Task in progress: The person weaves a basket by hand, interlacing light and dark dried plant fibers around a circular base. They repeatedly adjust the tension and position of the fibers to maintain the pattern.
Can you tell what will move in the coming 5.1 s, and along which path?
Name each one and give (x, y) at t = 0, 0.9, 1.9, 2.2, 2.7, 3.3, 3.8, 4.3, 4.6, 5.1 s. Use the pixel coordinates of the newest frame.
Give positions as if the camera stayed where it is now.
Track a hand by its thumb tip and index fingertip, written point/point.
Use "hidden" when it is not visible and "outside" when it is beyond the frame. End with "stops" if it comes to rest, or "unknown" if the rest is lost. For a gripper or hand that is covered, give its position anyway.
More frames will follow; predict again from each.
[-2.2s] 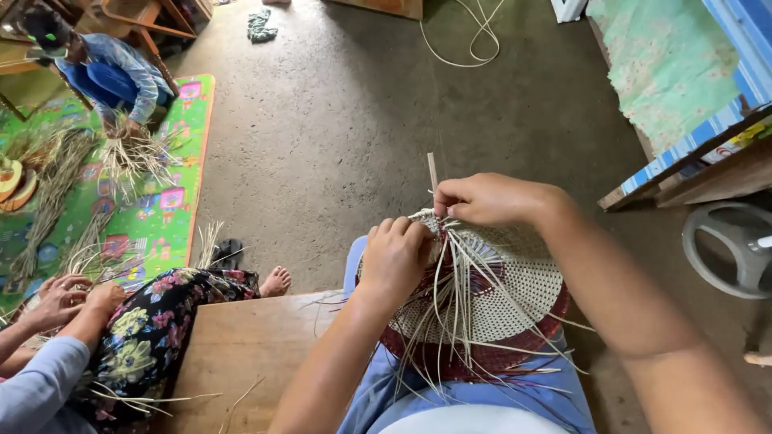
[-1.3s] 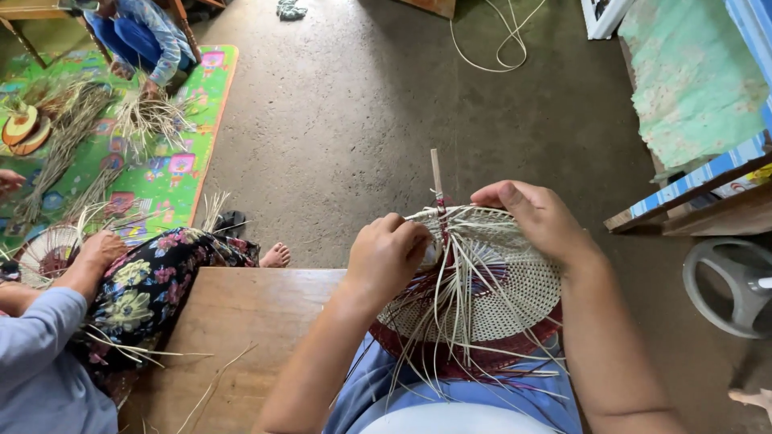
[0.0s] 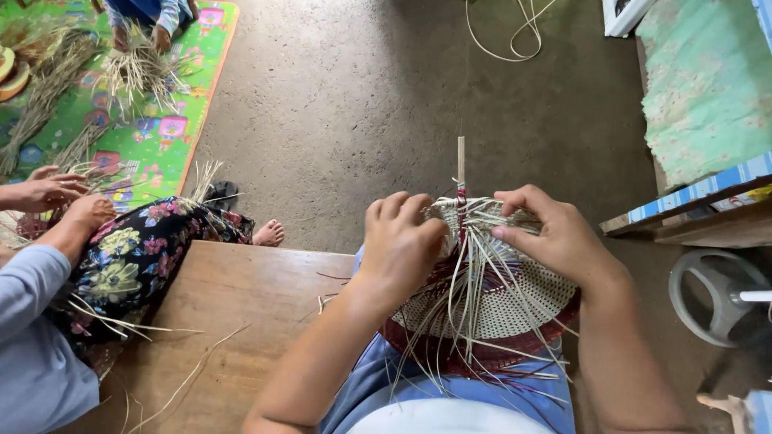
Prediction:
left hand: (438, 236)/(441, 231) (444, 226)/(436, 227) (431, 247)/(421, 247) (438, 254)/(425, 253) (435, 239)/(432, 228) (451, 229)/(440, 234) (454, 230)/(446, 205) stops
right hand: (497, 235)/(502, 214) (491, 228)/(495, 221) (492, 228)/(498, 224) (491, 227)/(495, 224) (489, 225)/(495, 222) (487, 228)/(496, 224) (487, 231)/(493, 227) (477, 229)/(477, 217) (477, 225)/(476, 219) (481, 232)/(485, 224)

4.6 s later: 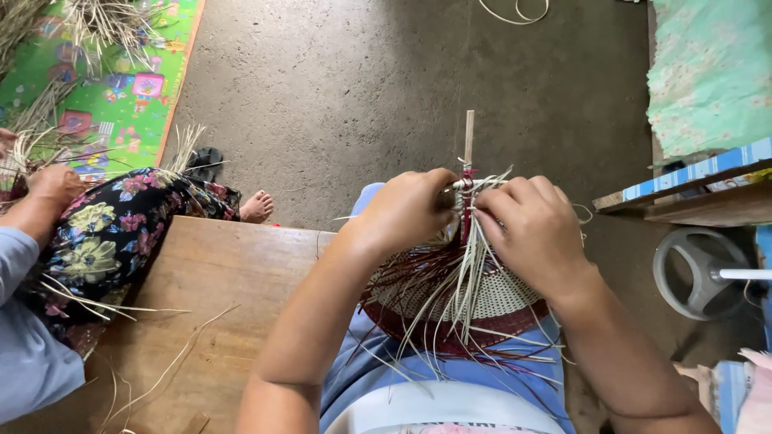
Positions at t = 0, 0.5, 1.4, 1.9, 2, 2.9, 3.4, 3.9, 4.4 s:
left hand: (452, 216)/(452, 182) (454, 211)/(452, 183) (449, 201)/(449, 185) (442, 198)/(440, 185) (445, 200)/(448, 171) (461, 189)/(455, 192) (459, 183)/(453, 184) (460, 178)/(455, 178) (447, 172)/(449, 180)
right hand: (482, 210)/(482, 203) (486, 217)/(490, 209) (515, 244)/(515, 249) (693, 133)/(716, 119) (605, 139)/(629, 122) (490, 228)/(475, 181) (488, 193)/(486, 177) (499, 186)/(496, 167) (460, 174)/(456, 174)

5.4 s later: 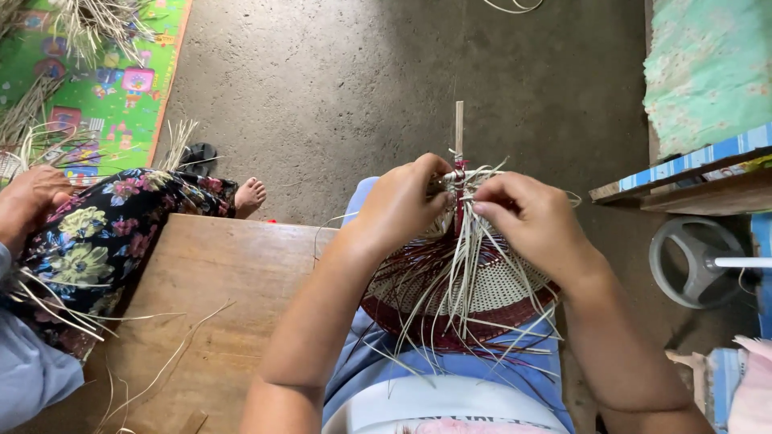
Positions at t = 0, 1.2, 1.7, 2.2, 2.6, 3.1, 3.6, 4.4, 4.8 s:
left hand: (445, 198)/(443, 172) (446, 195)/(445, 169) (440, 193)/(440, 171) (462, 173)/(462, 169) (452, 178)/(445, 180) (456, 181)/(448, 182) (456, 186)/(450, 183) (449, 194)/(446, 167) (448, 196)/(448, 167)
right hand: (475, 207)/(473, 194) (501, 233)/(498, 240) (711, 101)/(749, 75) (477, 193)/(473, 182) (548, 185)/(545, 168) (465, 189)/(465, 166) (467, 191)/(468, 183) (485, 202)/(495, 207) (484, 197)/(493, 204)

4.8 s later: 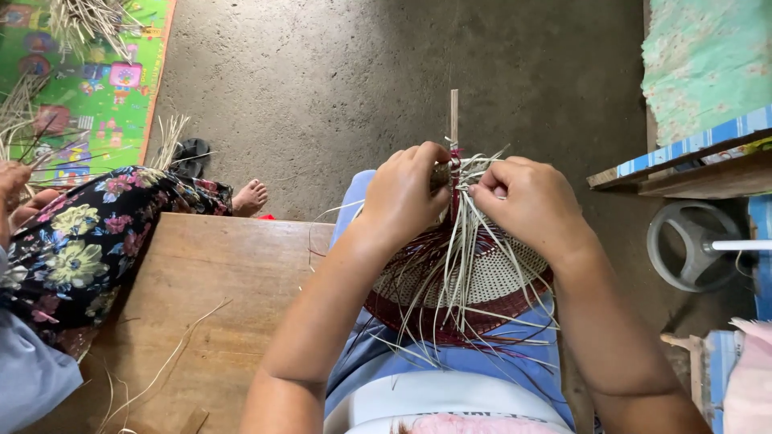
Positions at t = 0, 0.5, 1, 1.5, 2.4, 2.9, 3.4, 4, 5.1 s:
left hand: (443, 189)/(442, 160) (442, 193)/(449, 160) (441, 193)/(451, 156) (429, 190)/(436, 191) (426, 195)/(436, 190) (430, 201)/(430, 194) (375, 185)/(371, 187) (158, 244)/(235, 251) (350, 219)/(347, 214)
right hand: (480, 190)/(489, 196) (476, 187)/(487, 191) (486, 186)/(488, 148) (471, 193)/(472, 139) (476, 195)/(473, 143) (471, 196)/(473, 141) (494, 179)/(478, 140) (500, 175)/(473, 145) (484, 183)/(474, 139)

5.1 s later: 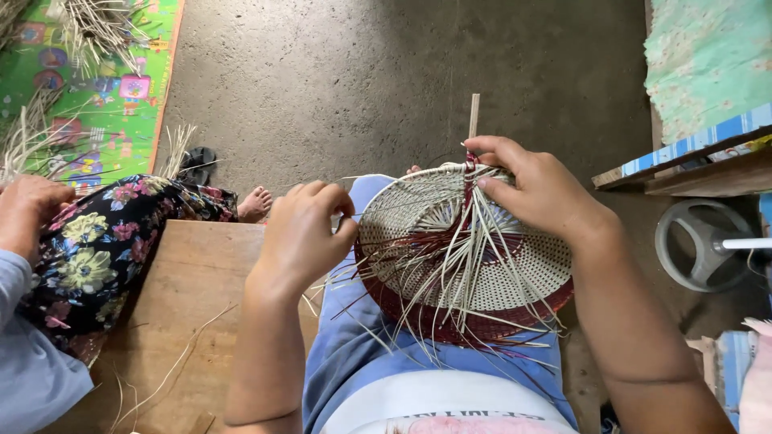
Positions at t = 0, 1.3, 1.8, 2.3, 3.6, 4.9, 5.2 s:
left hand: (349, 221)/(346, 216) (443, 194)/(434, 191) (439, 198)/(438, 190) (427, 194)/(424, 184) (445, 179)/(439, 177) (444, 189)/(436, 164) (443, 189)/(439, 163)
right hand: (480, 182)/(469, 139) (479, 218)/(483, 214) (567, 175)/(557, 192) unknown

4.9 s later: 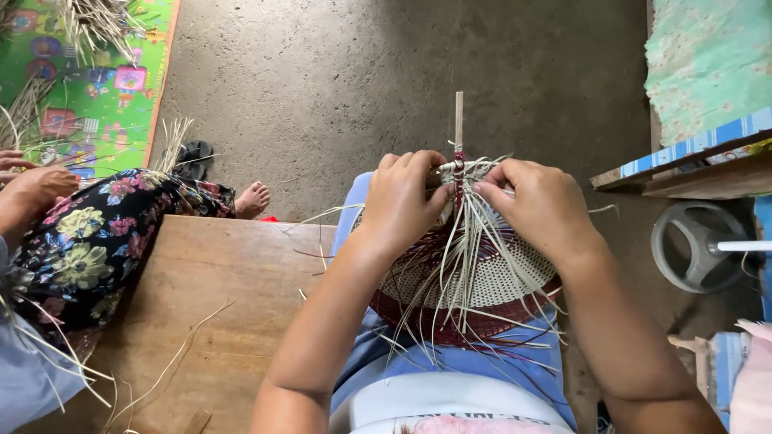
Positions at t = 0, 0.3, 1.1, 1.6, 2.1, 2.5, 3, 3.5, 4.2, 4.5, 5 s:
left hand: (447, 190)/(439, 165) (445, 190)/(442, 163) (442, 197)/(448, 164) (449, 192)/(445, 164) (447, 192)/(445, 165) (439, 197)/(448, 182) (451, 189)/(443, 189) (447, 188)/(449, 186) (406, 181)/(405, 180) (245, 187)/(245, 174) (437, 204)/(430, 184)
right hand: (484, 189)/(492, 188) (482, 187)/(490, 189) (490, 187)/(498, 188) (487, 187)/(497, 187) (478, 186)/(492, 182) (480, 184)/(488, 179) (478, 187)/(488, 177) (477, 186)/(486, 181) (489, 162)/(486, 162) (492, 164)/(489, 166) (483, 169)/(488, 158)

